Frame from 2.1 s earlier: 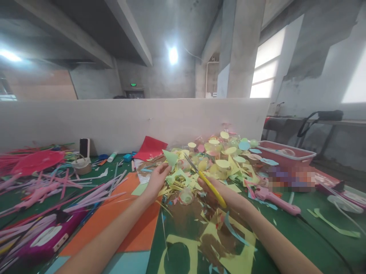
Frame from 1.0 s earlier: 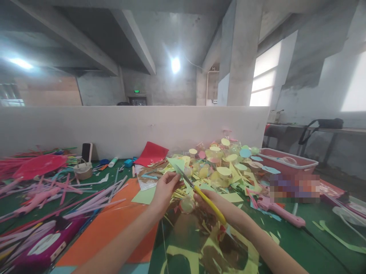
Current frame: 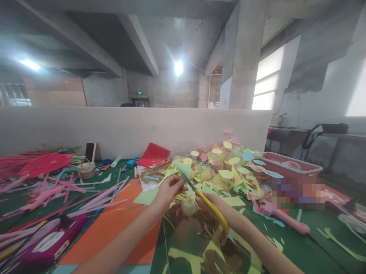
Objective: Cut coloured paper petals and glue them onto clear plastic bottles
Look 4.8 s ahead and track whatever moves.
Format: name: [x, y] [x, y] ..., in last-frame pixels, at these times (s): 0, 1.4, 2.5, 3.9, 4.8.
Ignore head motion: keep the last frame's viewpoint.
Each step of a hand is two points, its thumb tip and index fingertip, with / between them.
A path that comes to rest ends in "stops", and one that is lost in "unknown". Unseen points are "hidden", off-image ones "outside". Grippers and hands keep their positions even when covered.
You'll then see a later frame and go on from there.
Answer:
yellow and red scissors: [201, 196] [204, 199] [202, 201] [218, 184] [208, 195]
light green paper petal: [183, 169] [185, 174] [188, 180] hidden [177, 179]
left hand: [187, 180]/[182, 184] [187, 181]/[185, 186] [187, 181]/[183, 189] [211, 181]/[209, 177] [174, 182]/[176, 172]
right hand: [192, 200]/[202, 208] [193, 200]/[202, 208] [191, 200]/[201, 210] [207, 178]/[215, 194] [211, 197]/[215, 200]

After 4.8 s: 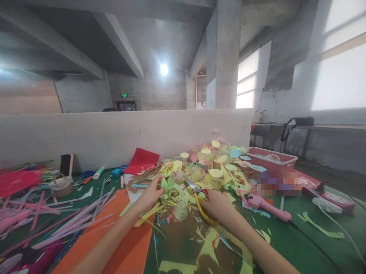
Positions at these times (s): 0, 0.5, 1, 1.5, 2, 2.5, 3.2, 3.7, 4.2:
yellow and red scissors: [199, 198] [201, 210] stops
pink hot glue gun: [266, 206] [266, 206] [258, 201] [272, 194] [211, 188] [208, 195] [205, 201] stops
left hand: [164, 189]/[166, 178] [162, 188]/[167, 179] [165, 187]/[166, 183] [164, 187]/[165, 185] [164, 191]/[168, 189] stops
right hand: [203, 200]/[207, 202] [209, 184]/[211, 189] [270, 209]/[265, 201] [275, 200]/[274, 199] [207, 197]/[219, 210] [204, 205]/[214, 216] [203, 209]/[215, 216] stops

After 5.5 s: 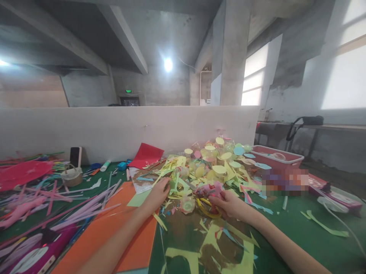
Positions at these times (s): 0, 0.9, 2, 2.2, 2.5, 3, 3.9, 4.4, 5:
pink hot glue gun: [212, 191] [212, 191] [212, 190] [212, 191] [212, 190] [213, 190] [213, 189] [215, 187] [221, 181]
right hand: [207, 197]/[217, 212] [209, 197]/[221, 209] [209, 196]/[222, 207] [208, 197]/[221, 208] [208, 196]/[221, 210] [209, 196]/[222, 209] [209, 195]/[223, 210] [211, 192]/[222, 210] [216, 186]/[223, 196]

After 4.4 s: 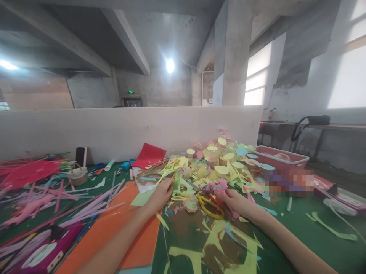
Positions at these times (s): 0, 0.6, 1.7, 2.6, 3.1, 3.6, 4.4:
light green paper petal: [176, 184] [176, 185] [175, 183] [185, 177] [198, 163] [199, 164] [198, 167]
pink hot glue gun: [217, 187] [224, 182] [236, 205] [249, 206] stops
left hand: [172, 186]/[176, 184] [172, 185]/[176, 186] [173, 183]/[172, 185] [185, 178]/[182, 178] [184, 170]/[183, 172] [183, 170]/[181, 165] [176, 167]/[179, 169]
right hand: [213, 192]/[225, 210] [219, 186]/[226, 196] [245, 210]/[240, 202] [187, 186]/[189, 179] [199, 169]/[200, 165] [200, 171]/[203, 164] [199, 173]/[201, 166]

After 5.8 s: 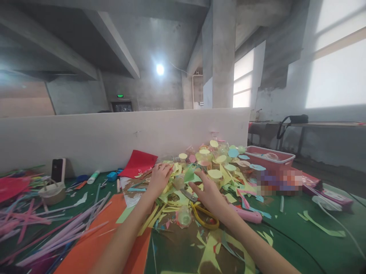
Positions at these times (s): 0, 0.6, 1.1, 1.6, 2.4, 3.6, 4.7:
light green paper petal: [190, 174] [190, 172] [193, 170] [187, 177] [184, 181] [182, 184] [181, 181]
small clear plastic bottle: [179, 181] [182, 183] [185, 184] [184, 194] [183, 196] stops
left hand: [172, 170]/[173, 169] [176, 166]/[173, 172] [181, 197]/[182, 200] [177, 207]/[185, 206] [177, 208]/[183, 206] [180, 209]/[187, 208] [181, 209]/[188, 207]
right hand: [191, 183]/[192, 174] [192, 180]/[193, 173] [194, 176]/[194, 173] [187, 184]/[187, 178] [185, 187]/[185, 179] [183, 190]/[183, 181] [182, 186]/[183, 179]

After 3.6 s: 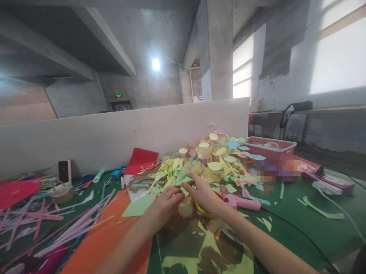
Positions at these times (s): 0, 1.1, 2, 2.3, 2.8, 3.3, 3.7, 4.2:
light green paper petal: [182, 177] [180, 174] [178, 176] [178, 177] [179, 175] [183, 170] [185, 165] [189, 165]
clear round plastic bottle with red stripe: [186, 208] [186, 208] [186, 208] [186, 208] [186, 208] [185, 209] [185, 206] [172, 194]
small clear plastic bottle: [184, 190] [184, 190] hidden hidden hidden [184, 190] [183, 180] [184, 177]
left hand: [180, 201]/[187, 199] [181, 201]/[188, 199] [179, 204]/[189, 198] [179, 204]/[189, 198] [179, 205]/[188, 198] [181, 212]/[178, 200] [183, 209]/[182, 201] [178, 198]/[176, 191]
right hand: [183, 183]/[183, 175] [181, 179]/[183, 172] [181, 183]/[181, 173] [181, 183]/[181, 173] [181, 182]/[182, 173] [183, 177]/[186, 172] [186, 170]/[187, 170] [192, 171]/[193, 179]

